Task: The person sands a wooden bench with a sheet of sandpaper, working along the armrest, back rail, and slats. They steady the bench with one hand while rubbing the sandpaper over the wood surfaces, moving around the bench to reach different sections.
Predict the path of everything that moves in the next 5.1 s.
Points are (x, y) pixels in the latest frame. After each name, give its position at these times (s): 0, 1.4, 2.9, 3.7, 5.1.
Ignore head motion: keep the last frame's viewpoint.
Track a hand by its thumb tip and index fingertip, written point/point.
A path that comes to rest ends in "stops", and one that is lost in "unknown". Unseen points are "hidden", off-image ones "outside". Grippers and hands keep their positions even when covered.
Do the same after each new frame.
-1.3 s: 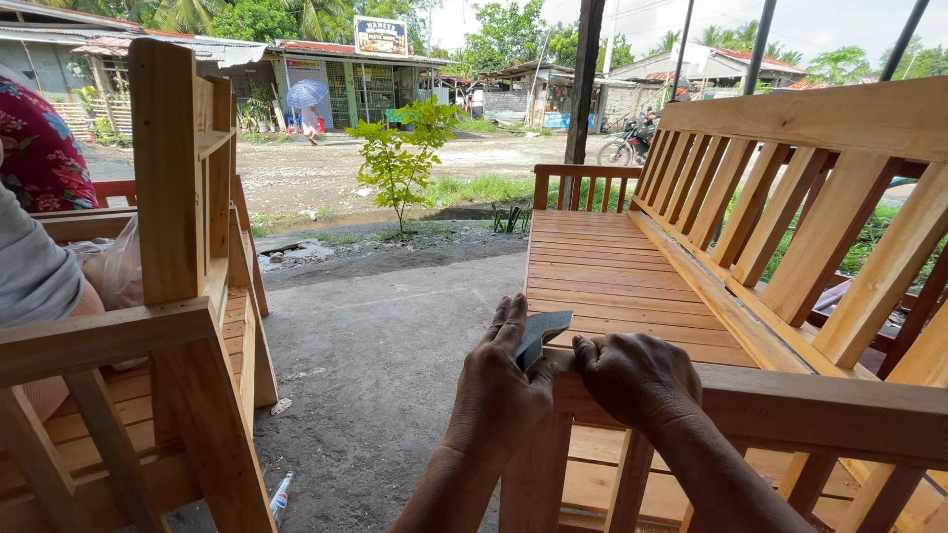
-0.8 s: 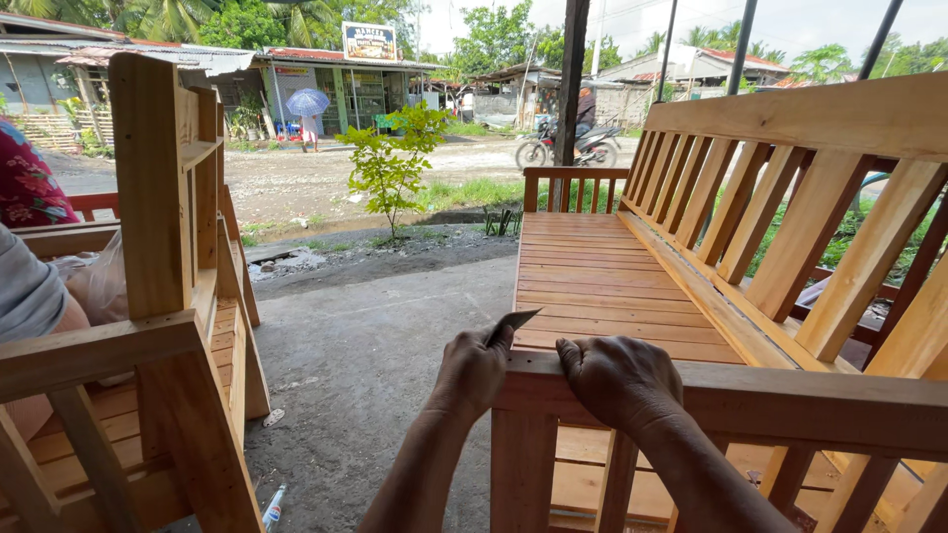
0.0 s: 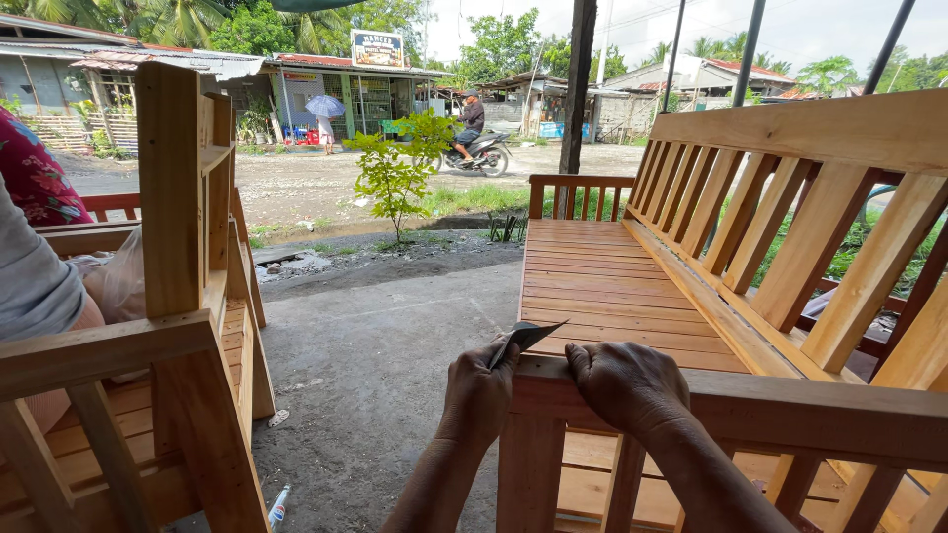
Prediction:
dark sandpaper sheet: (521, 338) (519, 358) (557, 358) (539, 350) (610, 358)
left hand: (512, 355)/(515, 348) (510, 368)/(518, 350) (547, 374)/(537, 263) (557, 366)/(544, 338) (656, 383)/(649, 359)
right hand: (569, 346)/(579, 376) (575, 346)/(589, 379) (552, 360)/(550, 355) (611, 317)/(600, 311) (730, 272)/(672, 311)

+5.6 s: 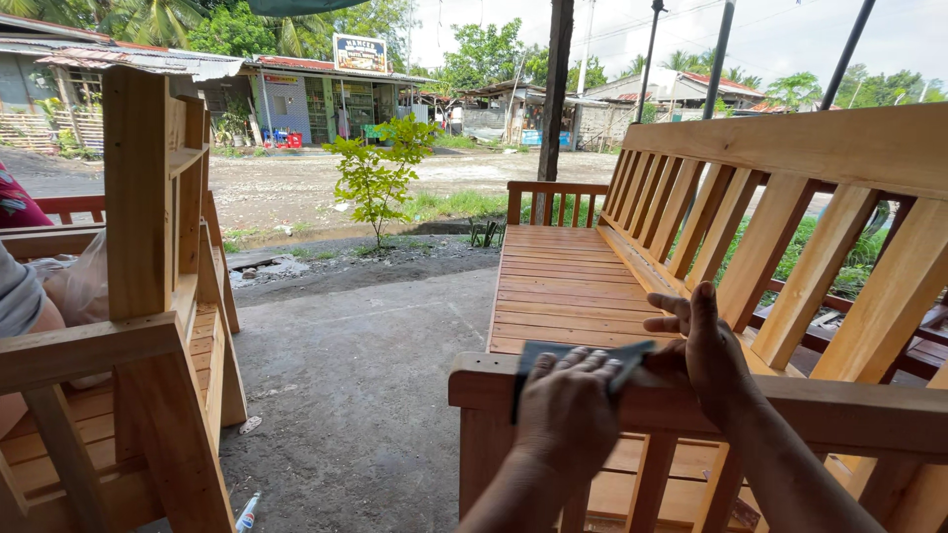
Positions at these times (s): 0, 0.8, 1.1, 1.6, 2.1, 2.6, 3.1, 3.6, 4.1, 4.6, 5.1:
dark sandpaper sheet: (570, 363) (532, 363) (481, 348) (461, 403) (490, 429) (510, 428) (498, 468) outside outside outside outside
left hand: (602, 387)/(602, 364) (571, 381)/(562, 356) (493, 352)/(487, 369) (470, 405)/(483, 393) (506, 452)/(513, 436) (535, 453)/(546, 447) (519, 475)/(532, 461) outside/(512, 513) outside outside outside
right hand: (710, 283)/(648, 297) (651, 301)/(618, 315) (668, 298)/(622, 320) (523, 348)/(532, 360) (519, 348)/(543, 371) (529, 342)/(557, 359) (498, 389)/(490, 352) (510, 493)/(486, 484) (509, 530)/(488, 517) outside outside

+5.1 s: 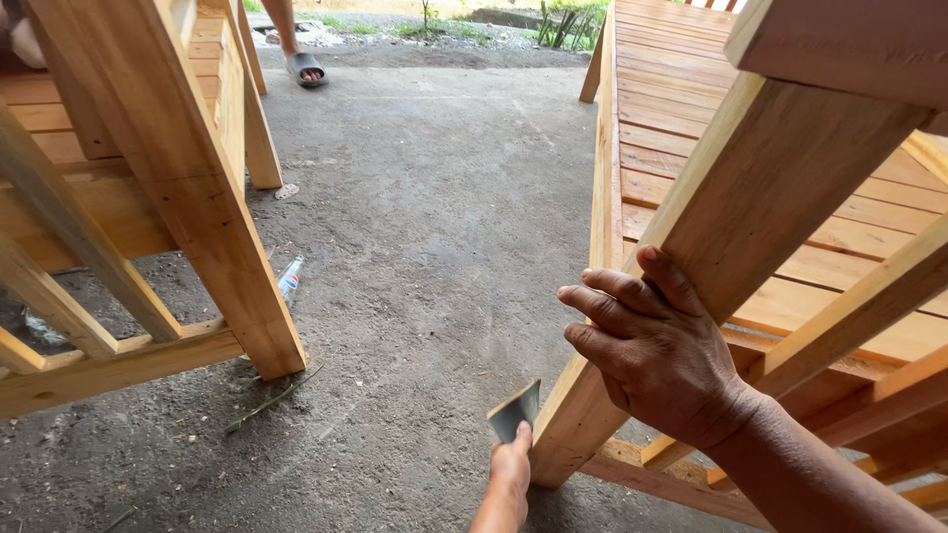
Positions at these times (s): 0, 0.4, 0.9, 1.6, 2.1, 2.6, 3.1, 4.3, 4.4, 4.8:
dark sandpaper sheet: (514, 412) (509, 425) (512, 413) (530, 389) (515, 403) (507, 413) (515, 362) (492, 243) (492, 233) (498, 208)
left hand: (528, 403)/(522, 426) (521, 411)/(532, 417) (519, 405)/(528, 420) (539, 396)/(542, 398) (532, 404)/(534, 408) (523, 409)/(518, 429) (533, 364)/(537, 359) (511, 240)/(524, 224) (513, 234)/(530, 223) (519, 219)/(538, 209)
right hand: (592, 346)/(573, 334) (592, 353)/(573, 341) (590, 347)/(569, 335) (585, 335)/(570, 330) (583, 338)/(565, 334) (575, 345)/(553, 331) (643, 292)/(608, 262) (663, 170)/(638, 138) (666, 172)/(638, 141) (671, 172)/(649, 145)

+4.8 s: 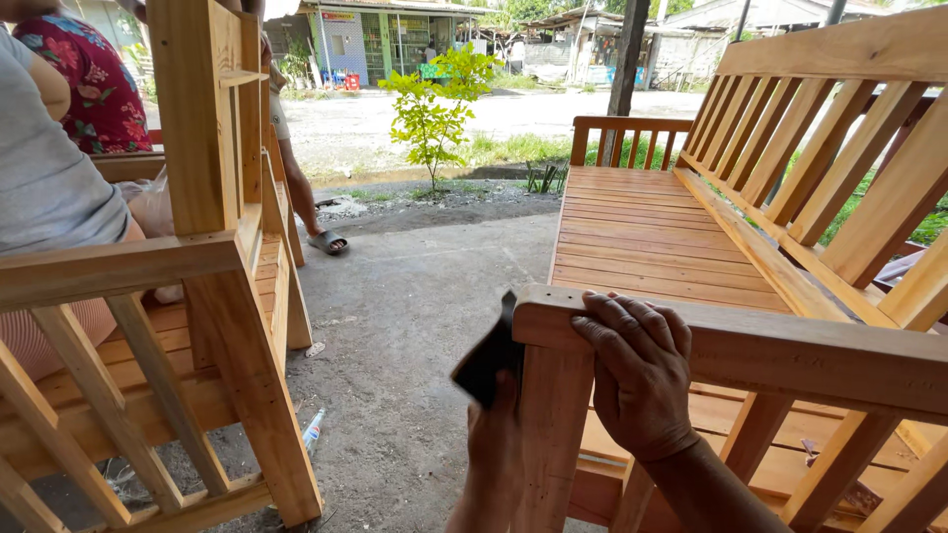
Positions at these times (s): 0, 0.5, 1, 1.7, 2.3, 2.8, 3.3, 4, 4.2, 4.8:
dark sandpaper sheet: (489, 357) (509, 355) (533, 372) outside outside (547, 532) (544, 510) (528, 492) (528, 524) outside
left hand: (505, 366)/(523, 355) (535, 376)/(532, 352) (581, 418)/(555, 382) (519, 527)/outside outside outside (556, 530)/(559, 517) (539, 487)/(555, 500) (549, 512)/(565, 526) outside
right hand: (599, 336)/(579, 318) (603, 332)/(587, 312) (572, 334)/(552, 313) (559, 455)/(521, 437) (570, 466)/(545, 452) (578, 468)/(551, 456) (574, 477)/(541, 456) (573, 437)/(541, 414) (552, 487)/(521, 463) outside/(539, 507)

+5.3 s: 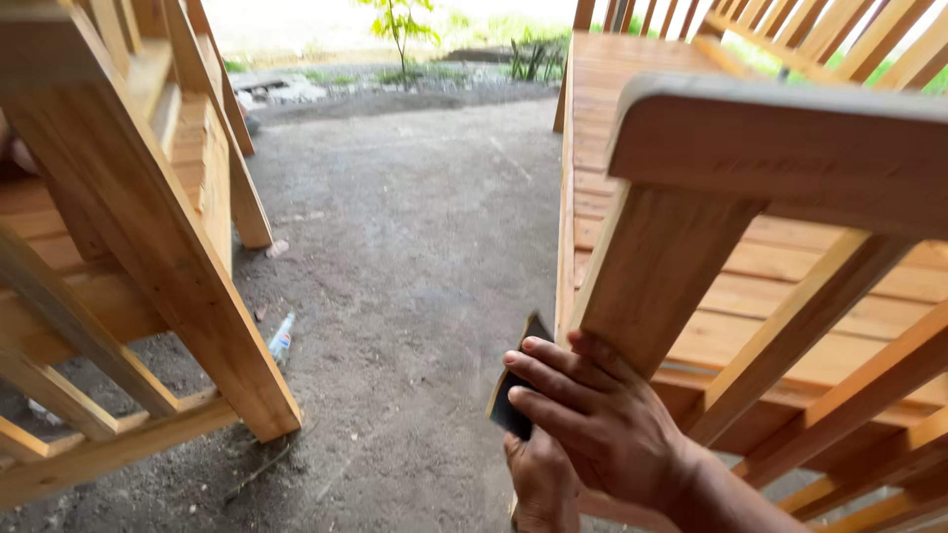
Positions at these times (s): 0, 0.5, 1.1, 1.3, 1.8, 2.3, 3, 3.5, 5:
dark sandpaper sheet: (515, 392) (500, 262) (494, 308) (487, 238) (554, 196) (610, 193) (783, 199) (815, 174) (777, 206)
left hand: (537, 390)/(551, 373) (532, 310)/(523, 296) (527, 318)/(499, 275) (531, 281)/(499, 232) (620, 234)/(614, 175) (673, 230)/(653, 167) (813, 268)/(843, 190) (747, 157)/(767, 153) (567, 141)/(557, 171)
right hand: (545, 427)/(519, 391) (738, 224)/(707, 169) (707, 181)/(715, 162) (722, 179)/(720, 163) (931, 179)/(903, 149) outside/(894, 145) (923, 181)/(864, 155) outside/(915, 140) (757, 246)/(755, 173)

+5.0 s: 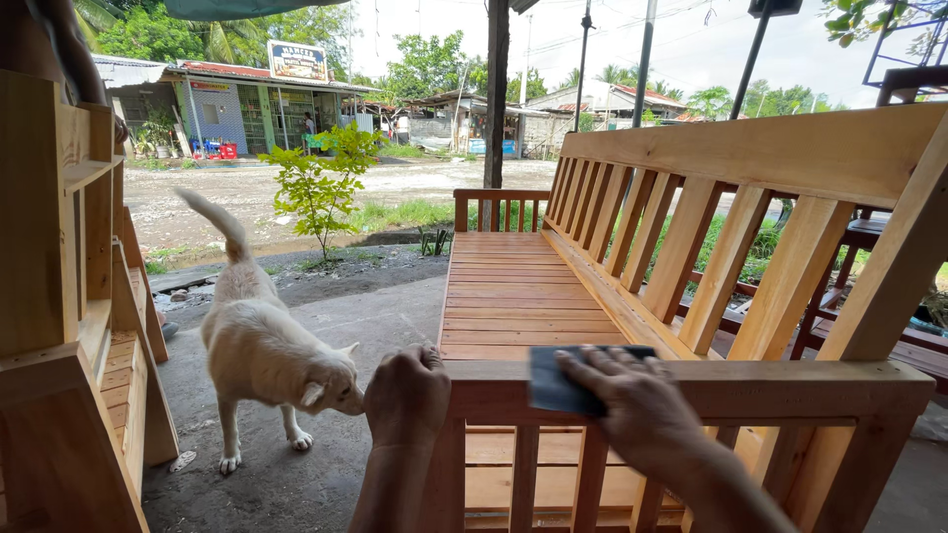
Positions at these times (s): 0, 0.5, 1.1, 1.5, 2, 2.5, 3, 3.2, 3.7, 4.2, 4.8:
dark sandpaper sheet: (584, 376) (693, 374) (667, 370) (708, 362) (631, 369) (647, 366) (721, 366) (763, 359) (773, 366) (784, 378) (733, 387)
left hand: (430, 344)/(429, 365) (447, 348)/(443, 374) (431, 350)/(432, 336) (424, 354)/(429, 339) (422, 357)/(430, 344) (580, 349)/(566, 379) (585, 370)/(580, 386) (581, 371)/(577, 380) (600, 363)/(593, 378) (644, 370)/(634, 386) (635, 363)/(619, 388)
right hand: (577, 408)/(566, 352) (674, 384)/(650, 338) (648, 396)/(621, 350) (692, 370)/(662, 346) (616, 399)/(606, 361) (632, 386)/(629, 351) (702, 373)/(690, 356) (723, 362)/(731, 364) (731, 370)/(747, 352) (754, 394)/(772, 359) (736, 432)/(728, 385)

